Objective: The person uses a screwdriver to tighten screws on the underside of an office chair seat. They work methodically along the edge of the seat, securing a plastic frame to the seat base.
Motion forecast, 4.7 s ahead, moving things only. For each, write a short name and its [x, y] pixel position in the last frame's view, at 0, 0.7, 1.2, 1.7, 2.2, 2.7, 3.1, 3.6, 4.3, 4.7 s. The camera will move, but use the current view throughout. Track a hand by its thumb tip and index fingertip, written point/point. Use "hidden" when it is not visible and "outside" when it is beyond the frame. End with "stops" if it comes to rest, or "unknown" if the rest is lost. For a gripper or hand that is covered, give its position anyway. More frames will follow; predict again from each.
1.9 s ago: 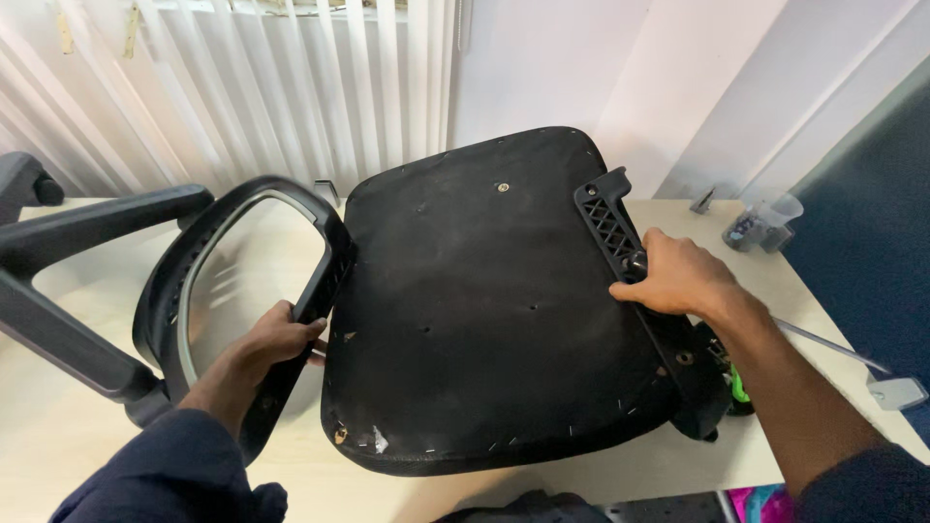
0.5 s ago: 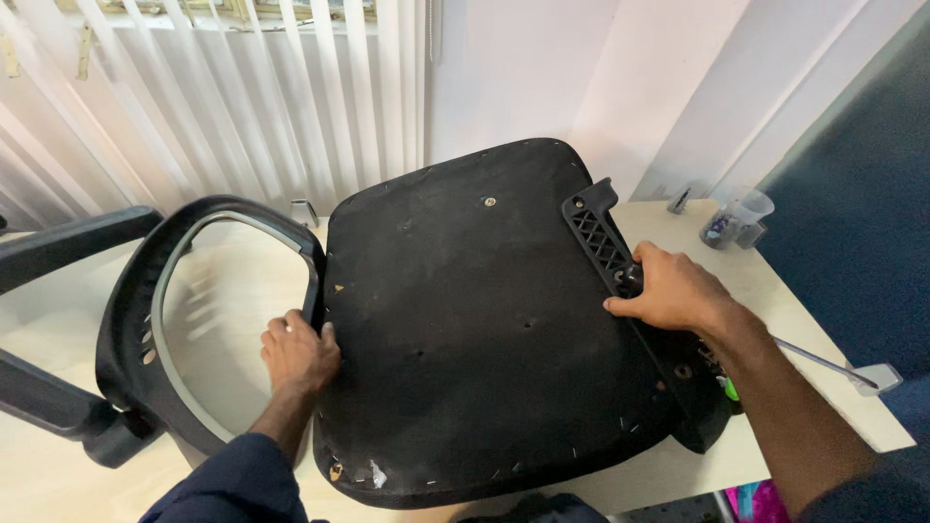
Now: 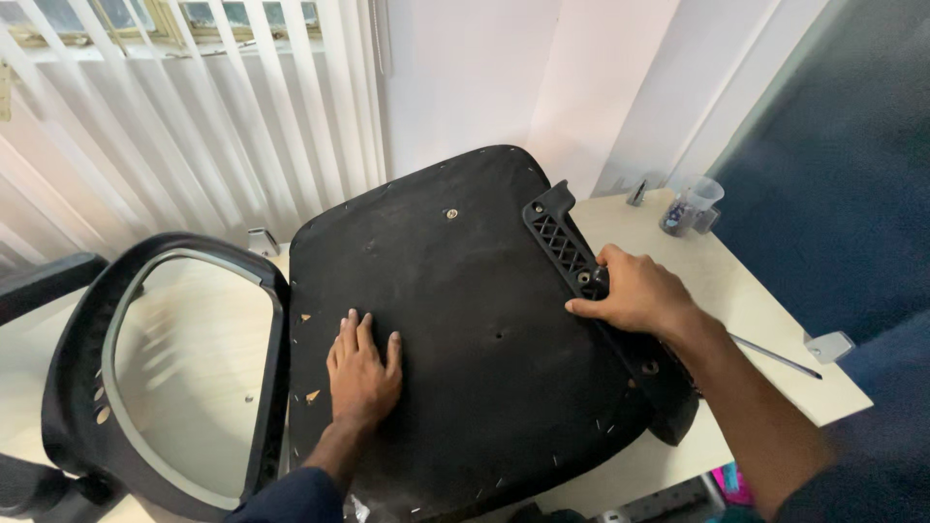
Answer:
black office chair seat: [462, 334] [472, 292] stops
black-handled screwdriver: [764, 352] [567, 133] [652, 76] [656, 88] [628, 98] [576, 55] [566, 53] [561, 68] [618, 40] [603, 36]
left hand: [393, 338]/[363, 315] [512, 181]/[489, 179] [527, 207]/[511, 201] [531, 223]/[518, 215] [533, 234]/[518, 223] [532, 231]/[525, 222] [534, 226]/[523, 220] [544, 222]/[523, 209] [535, 222]/[522, 212] [537, 218]/[527, 211]
right hand: [571, 311]/[603, 265] [472, 197]/[466, 165] [492, 145]/[503, 118] [500, 152]/[511, 136] [469, 157]/[482, 133] [452, 110]/[464, 87] [448, 111]/[470, 76] [440, 132]/[457, 101] [461, 127]/[466, 85] [468, 117]/[470, 80]

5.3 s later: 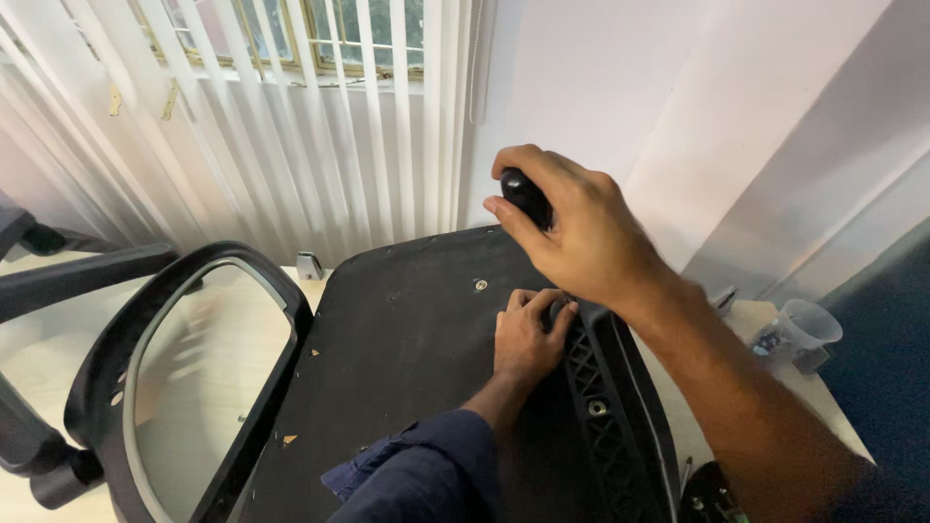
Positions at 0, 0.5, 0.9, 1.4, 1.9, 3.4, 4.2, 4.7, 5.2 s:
black-handled screwdriver: [532, 205] [542, 188] [537, 211] [536, 209] [524, 210] [565, 216] [520, 187] [557, 209] [564, 215]
left hand: [574, 308]/[564, 300] [570, 305]/[564, 297] [568, 302]/[560, 296] [569, 302]/[562, 294] [570, 302]/[561, 298] [579, 296]/[570, 286] [583, 296]/[574, 281] [585, 294]/[575, 288] [590, 295]/[575, 295]
right hand: [486, 201]/[494, 170] [501, 170]/[523, 151] [507, 177]/[527, 173] [508, 190]/[523, 183] [499, 217]/[499, 200] [547, 198]/[561, 184] [508, 196]/[541, 159] [526, 174]/[546, 167] [548, 211]/[555, 199]

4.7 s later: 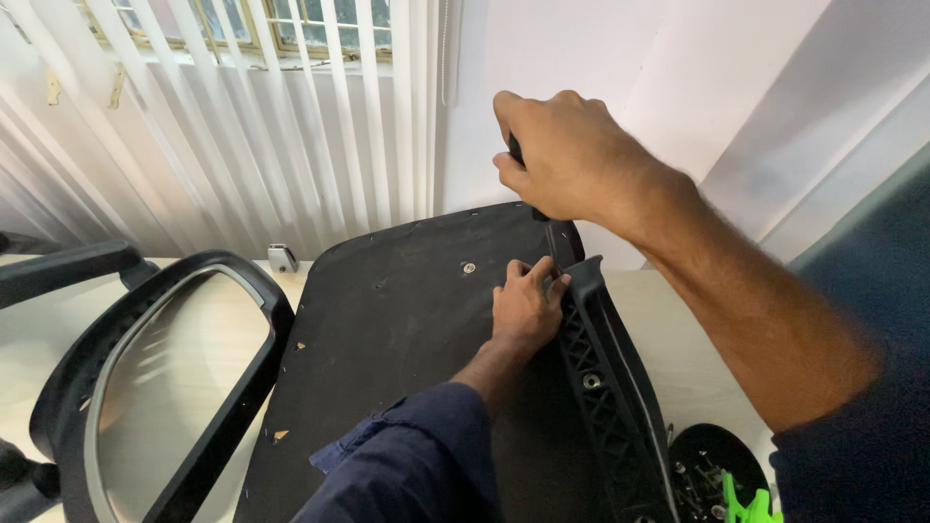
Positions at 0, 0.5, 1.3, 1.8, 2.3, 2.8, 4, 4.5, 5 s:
black-handled screwdriver: [532, 192] [539, 197] [560, 196] [558, 197] [548, 191] stops
right hand: [499, 157]/[520, 149] [523, 194]/[529, 182] [521, 169]/[554, 154] [531, 191]/[546, 176] [513, 202]/[549, 181] [518, 168]/[536, 152] [518, 150]/[552, 133] [513, 147]/[538, 141] [519, 147]/[545, 130]

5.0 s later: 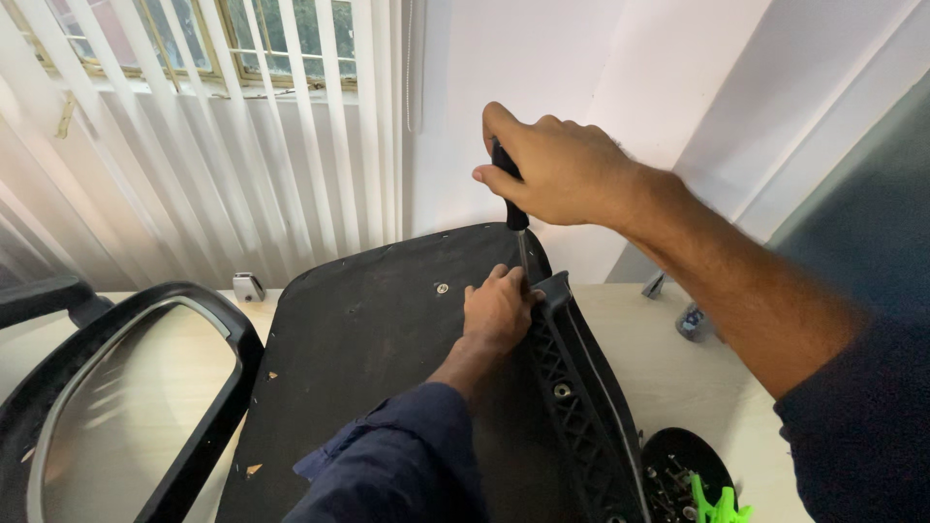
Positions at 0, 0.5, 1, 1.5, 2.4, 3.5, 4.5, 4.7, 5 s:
black-handled screwdriver: [514, 209] [527, 210] [515, 207] [508, 204] [520, 215] [505, 187] [527, 184] [531, 183] [542, 196]
left hand: [542, 293]/[525, 287] [507, 349]/[484, 309] [475, 364]/[470, 333] [528, 299]/[526, 289] [526, 305]/[527, 298] [527, 299]/[533, 290] [535, 300]/[533, 284] [536, 300]/[531, 290] [536, 300]/[531, 291]
right hand: [481, 174]/[504, 157] [506, 192]/[519, 172] [473, 173]/[496, 167] [478, 173]/[492, 147] [493, 191]/[502, 167] [467, 146]/[478, 175] [498, 142]/[511, 165] [499, 133]/[506, 155] [526, 100]/[533, 128]

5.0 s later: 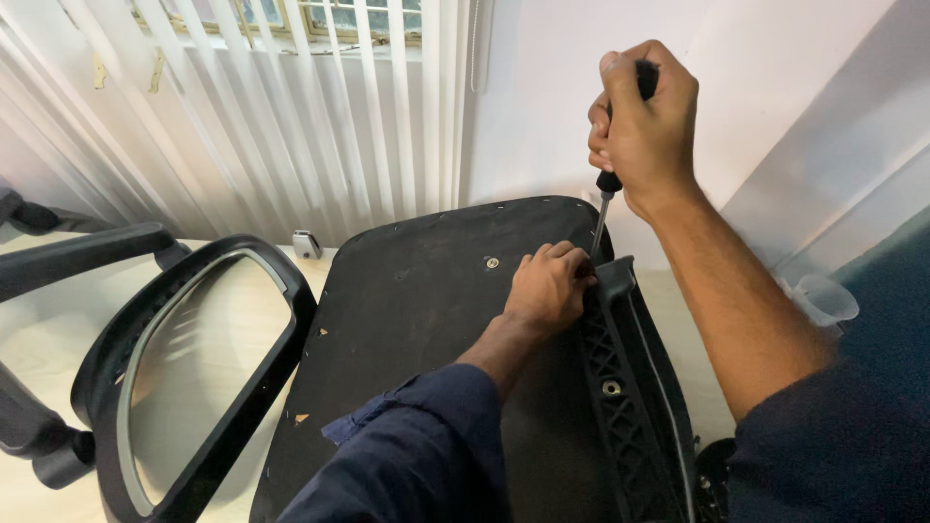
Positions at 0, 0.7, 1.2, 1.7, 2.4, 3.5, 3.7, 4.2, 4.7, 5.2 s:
black office chair seat: [469, 366] [469, 366] [469, 366] [469, 366] [469, 366] [469, 366] [469, 366] [469, 366] [469, 366] [464, 388]
black-handled screwdriver: [615, 167] [594, 174] [568, 181] [570, 173] [574, 199] [601, 189] [605, 188] [600, 191] [674, 260] [698, 354]
left hand: [589, 281]/[585, 272] [587, 284]/[581, 278] [588, 277]/[584, 273] [588, 280]/[581, 272] [590, 271]/[588, 266] [576, 271]/[585, 271] [581, 272]/[582, 273] [630, 336]/[551, 290] [371, 342]/[356, 340] [319, 378]/[278, 405]
right hand: [609, 53]/[612, 87] [568, 85]/[575, 112] [523, 116]/[533, 139] [528, 94]/[541, 123] [552, 158]/[578, 146] [580, 174]/[595, 170] [579, 166]/[604, 161] [581, 158]/[603, 147] [726, 282]/[690, 295] [663, 390]/[690, 427]

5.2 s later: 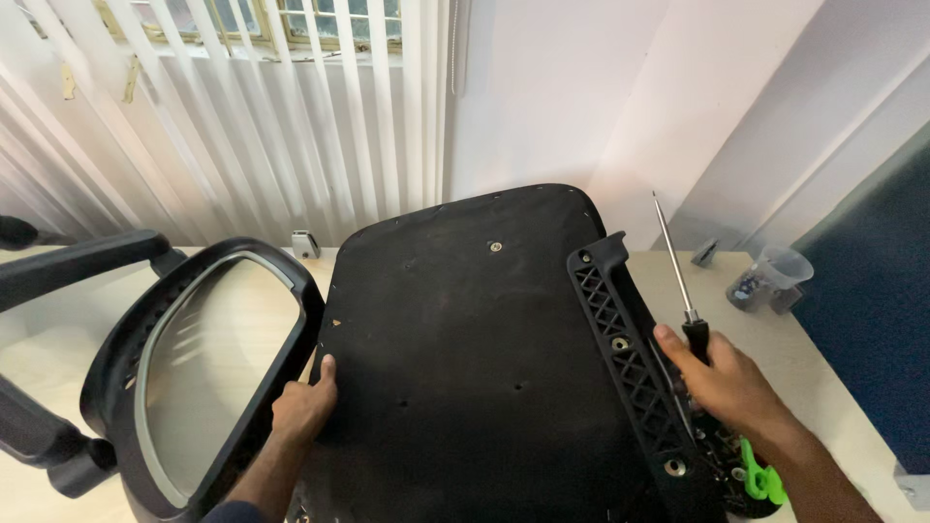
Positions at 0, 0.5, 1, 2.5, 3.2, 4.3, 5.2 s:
black office chair seat: [480, 357] [495, 370] [444, 380] [365, 372] [367, 344] stops
black-handled screwdriver: [689, 305] [684, 322] [673, 313] [566, 316] [556, 271] [526, 156] [492, 149]
left hand: [334, 363]/[292, 394] [349, 355]/[329, 381] [269, 335]/[227, 382] [402, 309]/[379, 298] [531, 291]/[461, 258] [524, 276]/[486, 252] [492, 241]/[477, 247]
right hand: [661, 337]/[685, 368] [649, 359]/[661, 381] [642, 354]/[648, 370] [535, 354]/[550, 372] [573, 282]/[590, 261] [530, 155]/[525, 110] [494, 155]/[476, 109]

